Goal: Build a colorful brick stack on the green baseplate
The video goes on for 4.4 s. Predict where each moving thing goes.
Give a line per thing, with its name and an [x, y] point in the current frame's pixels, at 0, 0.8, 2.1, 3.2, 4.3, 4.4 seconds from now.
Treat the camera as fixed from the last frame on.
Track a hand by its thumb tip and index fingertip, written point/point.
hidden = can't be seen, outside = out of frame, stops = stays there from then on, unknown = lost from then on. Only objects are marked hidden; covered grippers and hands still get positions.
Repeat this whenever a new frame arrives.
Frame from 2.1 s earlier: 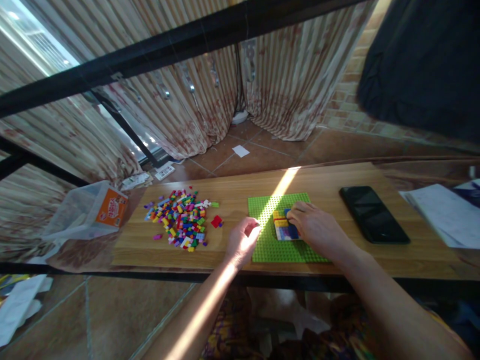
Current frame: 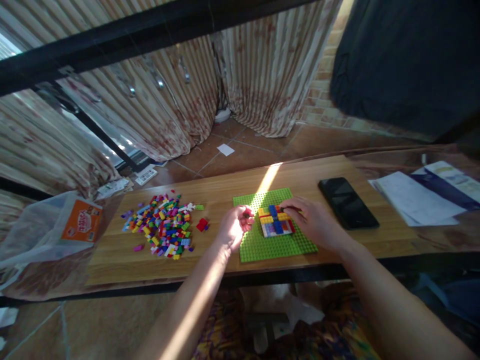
red brick: [247, 213] hidden hidden hidden [282, 208] [281, 207]
left hand: [250, 209]/[252, 212] [268, 213]/[268, 212] [271, 217]/[272, 218] [266, 216]/[271, 216] [283, 207]/[284, 213] [279, 206]/[278, 213]
right hand: [287, 209]/[280, 211] [276, 215]/[273, 219] [284, 222]/[276, 213] [277, 216]/[273, 217] [290, 211]/[279, 204] [286, 213]/[279, 207]

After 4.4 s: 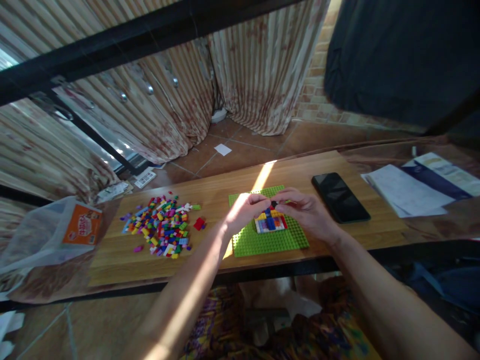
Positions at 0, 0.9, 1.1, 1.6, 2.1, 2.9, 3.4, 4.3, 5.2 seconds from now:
left hand: [270, 202]/[270, 209] [252, 212]/[253, 215] [253, 212]/[253, 215] [252, 213]/[253, 215] [250, 210]/[252, 214] [250, 216]/[252, 213] [242, 201]/[252, 204] [267, 214]/[265, 209] [243, 221]/[242, 213]
right hand: [277, 209]/[270, 204] [267, 218]/[264, 214] [268, 217]/[264, 215] [266, 218]/[262, 214] [272, 212]/[266, 210] [266, 213]/[265, 210] [277, 201]/[273, 199] [267, 212]/[261, 212] [271, 215]/[266, 214]

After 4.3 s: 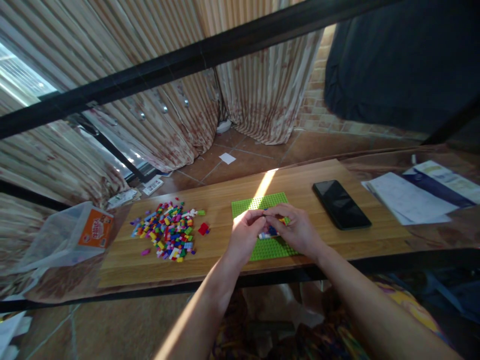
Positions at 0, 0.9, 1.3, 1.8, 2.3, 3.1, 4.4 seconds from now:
left hand: [268, 219]/[266, 215] [245, 227]/[245, 219] [247, 229]/[249, 221] [247, 230]/[251, 223] [247, 230]/[251, 223] [245, 232]/[247, 225] [187, 252]/[188, 244]
right hand: [268, 218]/[262, 217] [273, 221]/[268, 220] [273, 220]/[268, 220] [273, 221]/[270, 217] [270, 218]/[273, 217] [283, 204]/[281, 212] [283, 213]/[284, 214]

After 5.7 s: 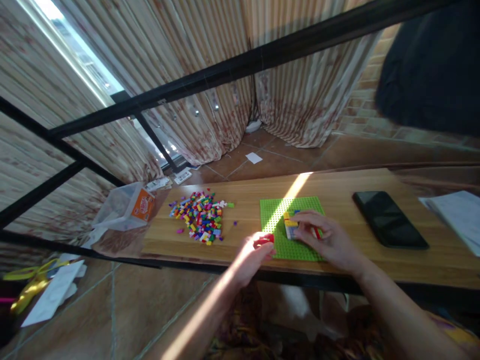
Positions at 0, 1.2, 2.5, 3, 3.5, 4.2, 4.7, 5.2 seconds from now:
red square brick: [264, 240] [296, 230] stops
lime green brick: [230, 205] [230, 205] [230, 205] [230, 205] [230, 205] [230, 205] [256, 210] [296, 218]
left hand: [277, 243]/[275, 238] [295, 235]/[298, 231] [298, 235]/[299, 233] [297, 234]/[298, 225] [298, 233]/[298, 239] [286, 237]/[288, 230] [231, 207]/[234, 206] [295, 223]/[298, 220]
right hand: [300, 231]/[293, 223] [323, 226]/[313, 225] [308, 217]/[300, 217] [306, 213]/[302, 212] [303, 213]/[303, 206] [305, 213]/[306, 206] [312, 207]/[310, 204] [299, 222]/[293, 218]

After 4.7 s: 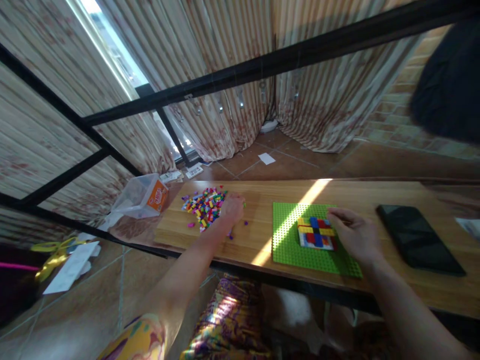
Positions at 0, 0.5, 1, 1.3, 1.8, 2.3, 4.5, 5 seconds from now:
lime green brick: [269, 211] [311, 224] [345, 238] [340, 239] [327, 241] stops
left hand: [241, 206]/[244, 205] [310, 230]/[314, 227] [232, 219]/[234, 214] [231, 218]/[230, 214] [236, 215]/[234, 212] unknown
right hand: [328, 215]/[325, 211] [316, 229]/[309, 225] [346, 247]/[342, 238] [339, 244]/[337, 237] [326, 244]/[328, 242] [327, 240]/[326, 240] [328, 240]/[321, 240] [348, 235]/[339, 231]

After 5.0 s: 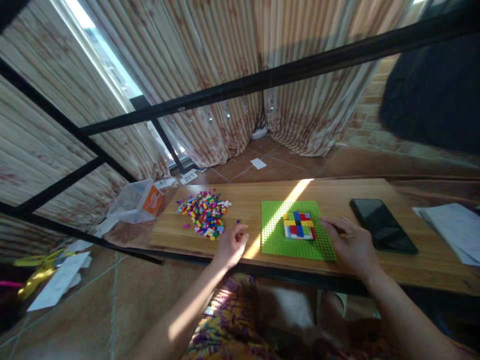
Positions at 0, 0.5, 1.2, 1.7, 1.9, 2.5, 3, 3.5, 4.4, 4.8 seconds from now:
small purple brick: hidden hidden hidden hidden hidden hidden hidden hidden [267, 228] [276, 233]
left hand: [247, 235]/[249, 228] [214, 241]/[214, 236] [223, 229]/[222, 227] [235, 231]/[236, 226] [241, 235]/[243, 228] [233, 232]/[237, 226] [199, 221]/[198, 215] [195, 216]/[195, 213] [270, 228]/[270, 235] [278, 236]/[275, 237]
right hand: [324, 225]/[317, 223] [313, 227]/[309, 225] [314, 226]/[311, 224] [321, 222]/[318, 221] [319, 223]/[317, 222] [315, 225]/[313, 224] [313, 223]/[312, 222] [312, 219]/[309, 219] [310, 217]/[306, 215] [285, 233]/[279, 229]

